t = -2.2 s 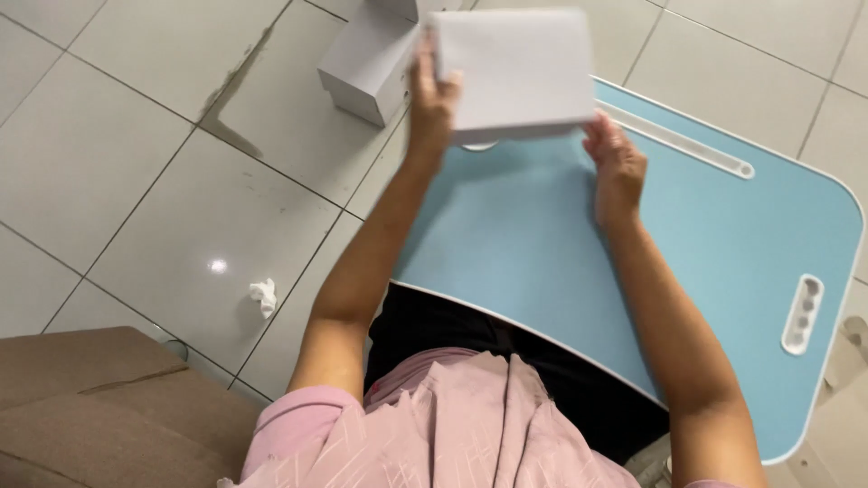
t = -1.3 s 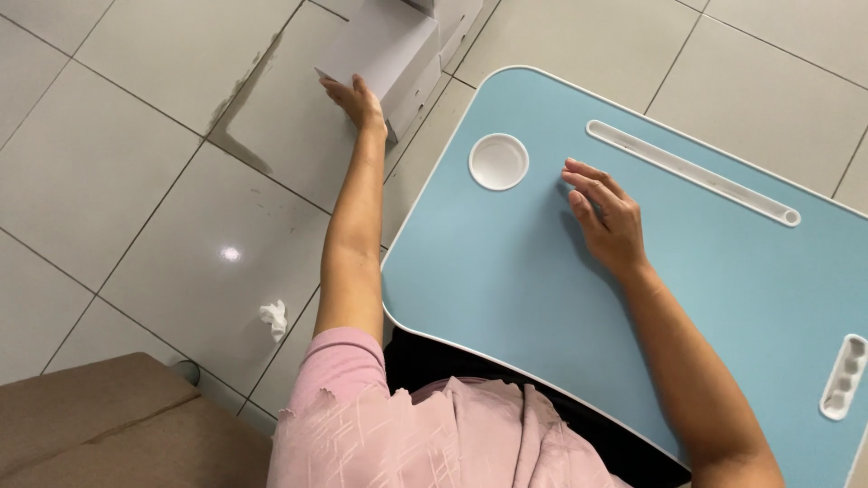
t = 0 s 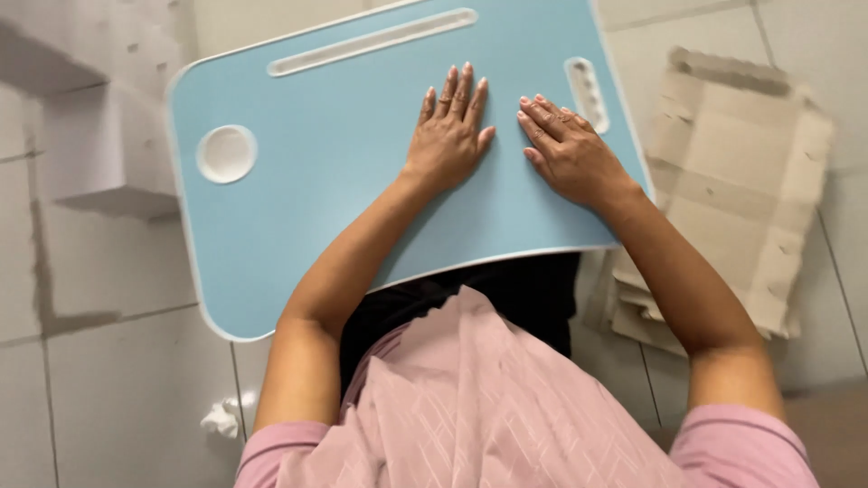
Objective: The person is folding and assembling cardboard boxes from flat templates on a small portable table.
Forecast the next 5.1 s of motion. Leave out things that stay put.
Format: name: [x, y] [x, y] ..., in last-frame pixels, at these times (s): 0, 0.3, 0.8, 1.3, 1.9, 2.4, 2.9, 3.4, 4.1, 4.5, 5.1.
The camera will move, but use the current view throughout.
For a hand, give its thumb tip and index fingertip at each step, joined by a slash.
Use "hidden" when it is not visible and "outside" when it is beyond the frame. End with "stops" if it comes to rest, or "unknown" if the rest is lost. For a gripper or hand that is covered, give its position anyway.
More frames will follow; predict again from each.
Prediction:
brown and white cardboard box template: [728, 201] [728, 201] [728, 201] [676, 162] [498, 142] [227, 162] [179, 172] [173, 199] [135, 218] [171, 197] [198, 184]
left hand: [494, 128]/[483, 79] [487, 115]/[474, 67] [473, 115]/[459, 70] [474, 116]/[460, 70] [371, 119]/[389, 90] [311, 201]/[274, 158] [331, 218]/[290, 182] [346, 293]/[320, 247] [384, 259]/[359, 218] [367, 284]/[318, 229] [356, 286]/[327, 230]
right hand: [528, 150]/[520, 116] [619, 145]/[625, 125] [564, 185]/[608, 155] [641, 163]/[645, 178] [412, 127]/[431, 142] [323, 182]/[306, 150] [361, 221]/[351, 167] [452, 245]/[433, 200] [418, 187]/[403, 176] [423, 257]/[420, 183] [440, 249]/[423, 182]

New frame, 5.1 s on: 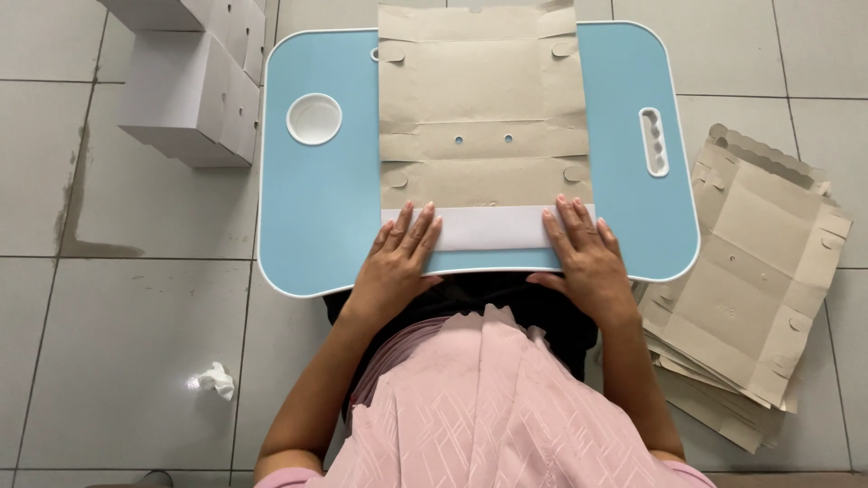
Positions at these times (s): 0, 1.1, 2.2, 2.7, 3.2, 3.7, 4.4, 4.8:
left hand: [435, 283]/[441, 221] [487, 173]/[491, 144] [506, 206]/[501, 143] [506, 199]/[503, 139] [482, 155]/[478, 112] [460, 122]/[444, 81] [427, 109]/[411, 70] [433, 109]/[415, 71]
right hand: [530, 282]/[544, 214] [555, 133]/[565, 107] [473, 63]/[480, 53] [479, 41]/[495, 43] [487, 109]/[482, 89] [491, 93]/[523, 67] [459, 116]/[472, 78] [512, 100]/[530, 67]

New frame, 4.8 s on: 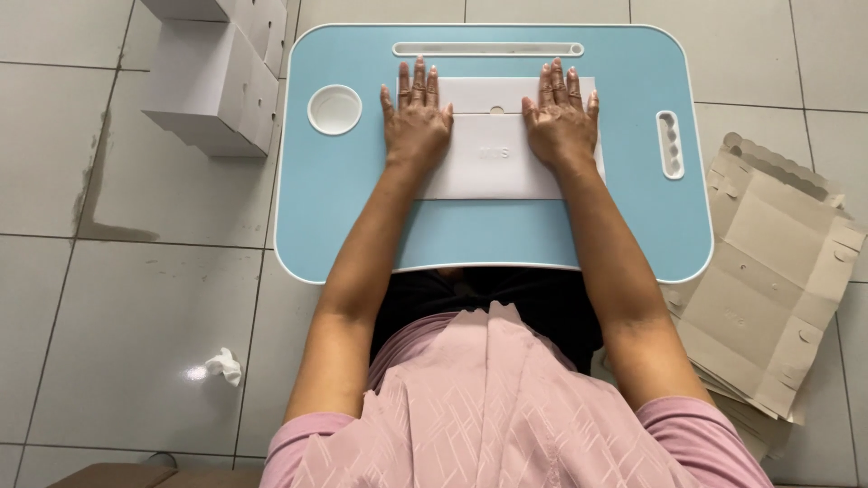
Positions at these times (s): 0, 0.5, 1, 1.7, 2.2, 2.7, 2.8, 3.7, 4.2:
brown and white cardboard box template: [498, 137] [498, 135] [499, 127] [501, 119] [495, 120] [492, 119] [495, 118] [496, 128] [496, 138]
left hand: [448, 105]/[432, 68] [463, 137]/[453, 95] [463, 129]/[451, 89] [470, 112]/[459, 72] [460, 113]/[448, 74] [458, 114]/[443, 75] [460, 113]/[446, 73] [474, 134]/[465, 81] [455, 194]/[449, 198]
right hand: [528, 98]/[546, 66] [527, 94]/[545, 64] [481, 121]/[482, 81] [530, 106]/[554, 72] [500, 113]/[514, 75] [557, 96]/[560, 89] [540, 104]/[541, 102] [528, 111]/[551, 105] [555, 207]/[561, 207]

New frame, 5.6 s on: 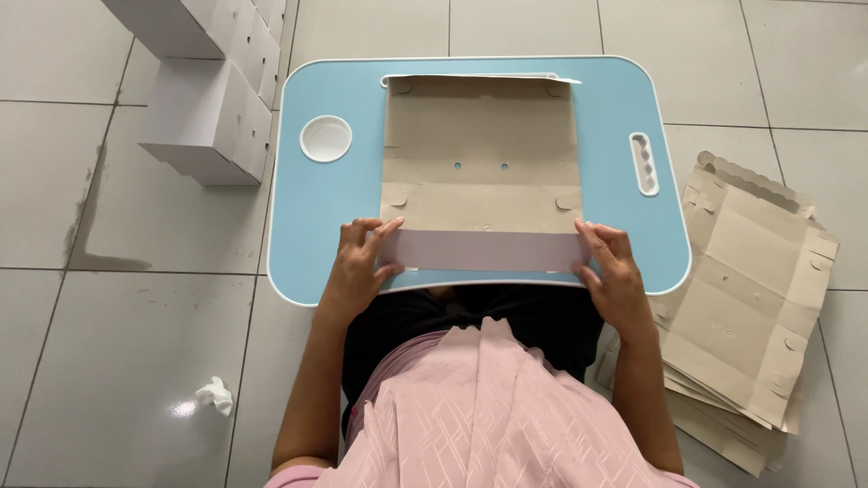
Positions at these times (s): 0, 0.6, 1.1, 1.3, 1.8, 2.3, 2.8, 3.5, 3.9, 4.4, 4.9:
brown and white cardboard box template: [481, 169] [479, 171] [478, 169] [477, 166] [487, 164] [473, 159] [470, 158] [481, 159] [485, 161] [488, 157] [487, 153]
left hand: [398, 269]/[400, 220] [420, 263]/[438, 251] [480, 306]/[517, 269] [488, 281]/[514, 255] [499, 283]/[521, 258] [517, 309]/[525, 253] [385, 205]/[370, 171] [494, 182]/[495, 144] [499, 191]/[511, 164] [507, 188]/[518, 155] [512, 179]/[514, 140]
right hand: [575, 265]/[578, 222] [562, 266]/[570, 237] [521, 266]/[560, 217] [594, 238]/[629, 195] [615, 150]/[582, 130] [480, 189]/[499, 152] [479, 188]/[499, 151] [482, 185]/[499, 148] [584, 89]/[587, 72] [547, 73]/[539, 46] [521, 86]/[514, 73]

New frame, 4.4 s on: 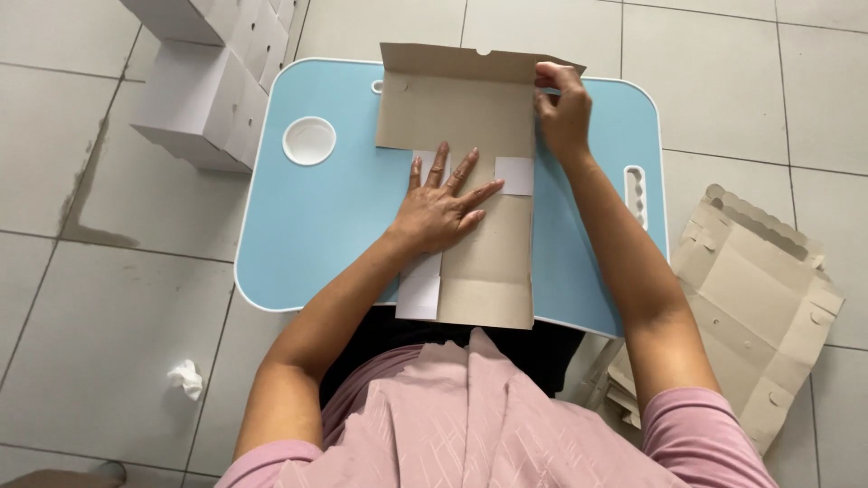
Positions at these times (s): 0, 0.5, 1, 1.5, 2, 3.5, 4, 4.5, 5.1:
left hand: [484, 212]/[500, 179] [491, 203]/[499, 162] [373, 109]/[364, 81] [425, 125]/[441, 110] [425, 108]/[433, 86] [455, 87]/[444, 50] [413, 231]/[404, 182] [457, 236]/[443, 186] [424, 284]/[423, 262]
right hand: [543, 94]/[536, 66] [515, 105]/[510, 90] [508, 107]/[510, 99] [495, 119]/[496, 105] [528, 112]/[545, 83] [485, 75]/[496, 48] [523, 230]/[529, 182] [476, 237]/[500, 188] [474, 302]/[478, 267]

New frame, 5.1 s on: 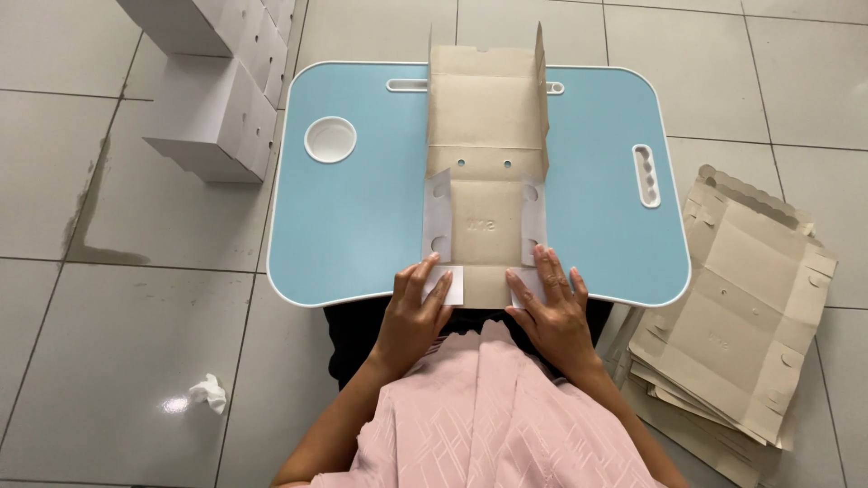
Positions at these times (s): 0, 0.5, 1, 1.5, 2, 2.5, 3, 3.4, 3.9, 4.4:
brown and white cardboard box template: [486, 169] [482, 173] [481, 183] [471, 175] [461, 162] [456, 158] [462, 160] [462, 164] [497, 164] [509, 164]
left hand: [452, 297]/[450, 274] [444, 262]/[435, 245] [428, 256]/[426, 238] [511, 294]/[506, 269] [506, 263]/[507, 237] [495, 261]/[496, 231] [510, 271]/[516, 249] [511, 275]/[525, 243] [448, 246]/[451, 223] [465, 257]/[464, 224]
right hand: [504, 311]/[506, 275] [541, 269]/[538, 252] [545, 250]/[547, 242] [521, 248]/[520, 232] [526, 247]/[523, 224] [525, 238]/[534, 207] [525, 236]/[507, 227] [516, 247]/[501, 240] [581, 226]/[580, 218] [485, 273]/[487, 257]

